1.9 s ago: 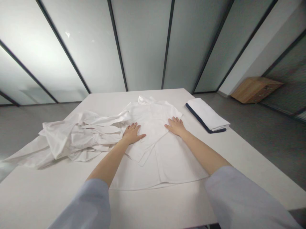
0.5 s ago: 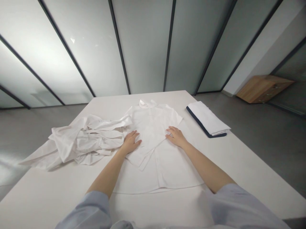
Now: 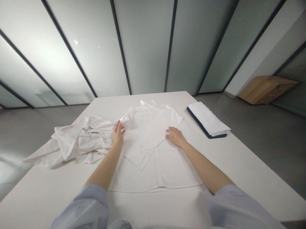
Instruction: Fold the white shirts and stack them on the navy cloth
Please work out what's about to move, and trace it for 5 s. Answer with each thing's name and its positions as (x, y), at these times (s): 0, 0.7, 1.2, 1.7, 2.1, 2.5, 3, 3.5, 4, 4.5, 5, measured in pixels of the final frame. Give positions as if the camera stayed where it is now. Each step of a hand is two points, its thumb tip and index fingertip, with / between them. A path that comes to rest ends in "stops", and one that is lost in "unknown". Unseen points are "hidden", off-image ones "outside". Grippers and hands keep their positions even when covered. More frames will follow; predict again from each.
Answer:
left hand: (118, 124)/(118, 121) (137, 121)/(140, 118) (134, 129)/(135, 119) (124, 121)/(125, 120) (126, 126)/(128, 120) (124, 123)/(125, 123) (125, 126)/(130, 122) (129, 121)/(128, 120) (128, 125)/(127, 124) (144, 125)/(148, 123) (140, 119)/(140, 114)
right hand: (166, 136)/(166, 131) (166, 136)/(165, 131) (178, 129)/(177, 123) (176, 125)/(173, 126) (186, 130)/(181, 133) (189, 129)/(190, 129) (192, 148)/(192, 149) (179, 131)/(177, 129) (173, 143)/(172, 137) (170, 145)/(170, 143) (178, 142)/(177, 139)

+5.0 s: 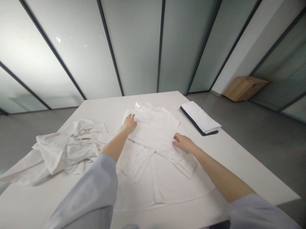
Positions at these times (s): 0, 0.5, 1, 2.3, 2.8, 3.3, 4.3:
left hand: (135, 121)/(134, 116) (129, 125)/(124, 121) (126, 117)/(125, 118) (131, 119)/(127, 115) (128, 121)/(127, 120) (135, 135)/(130, 129) (135, 136)/(130, 130)
right hand: (174, 142)/(173, 139) (173, 140)/(172, 133) (173, 141)/(172, 134) (170, 130)/(169, 126) (169, 127)/(168, 123) (168, 129)/(169, 124) (168, 130)/(169, 124)

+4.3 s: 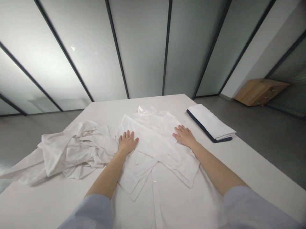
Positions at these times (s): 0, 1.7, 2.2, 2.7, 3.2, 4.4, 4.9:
white button-up shirt: (156, 160) (157, 170) (157, 173) (156, 172) (156, 173) (158, 164) (155, 153)
left hand: (137, 139)/(133, 133) (141, 124)/(140, 122) (139, 121)/(141, 121) (139, 124)/(137, 121) (144, 125)/(141, 121) (150, 130)/(144, 124) (148, 133)/(143, 128)
right hand: (173, 134)/(175, 129) (159, 122)/(159, 120) (164, 118)/(161, 120) (163, 121)/(163, 117) (161, 120)/(162, 119) (158, 127)/(159, 120) (153, 132)/(156, 125)

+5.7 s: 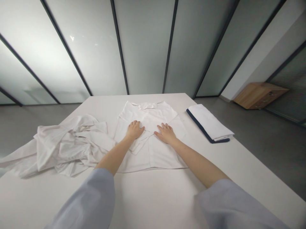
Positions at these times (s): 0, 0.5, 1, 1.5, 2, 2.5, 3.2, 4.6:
left hand: (143, 127)/(140, 123) (122, 138)/(116, 132) (136, 135)/(132, 129) (136, 133)/(132, 128) (134, 136)/(133, 131) (134, 136)/(133, 131) (134, 136)/(132, 138) (145, 141)/(140, 135)
right hand: (154, 133)/(157, 126) (154, 133)/(158, 126) (155, 131)/(158, 125) (164, 129)/(165, 125) (175, 130)/(176, 125) (176, 128)/(172, 125) (167, 136)/(168, 138) (157, 141)/(160, 135)

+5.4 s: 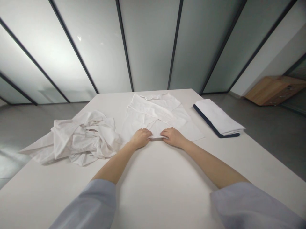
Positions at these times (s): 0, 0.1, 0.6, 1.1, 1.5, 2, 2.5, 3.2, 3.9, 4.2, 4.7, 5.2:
white button-up shirt: (157, 117) (157, 117) (156, 114) (160, 117) (166, 131) (159, 132) (159, 132) (160, 129) (163, 130) (163, 131) (162, 125) (155, 123)
left hand: (148, 139)/(152, 137) (144, 136)/(150, 131) (132, 133)/(138, 128) (122, 133)/(129, 131) (106, 126)/(107, 126) (125, 112)/(124, 109) (151, 125)/(144, 119) unknown
right hand: (163, 139)/(159, 137) (167, 137)/(160, 132) (181, 129)/(175, 126) (205, 133)/(195, 129) (241, 118)/(241, 121) (188, 110)/(189, 109) (167, 125)/(171, 119) (170, 124)/(170, 119) (160, 121)/(161, 115) (179, 115)/(181, 112) (171, 129)/(170, 121) (168, 131)/(167, 125)

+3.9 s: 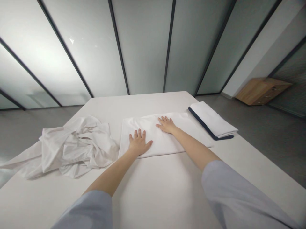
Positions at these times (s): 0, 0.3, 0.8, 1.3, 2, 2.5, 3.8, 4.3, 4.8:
white button-up shirt: (160, 134) (160, 134) (159, 129) (151, 127) (151, 132) (153, 137) (153, 140) (154, 141) (153, 134)
right hand: (156, 125)/(158, 119) (175, 118)/(177, 115) (168, 133)/(166, 125) (165, 134)/(164, 129) (161, 133)/(160, 126) (169, 126)/(169, 123) (171, 131)/(166, 125) (172, 133)/(166, 124) (173, 122)/(171, 121)

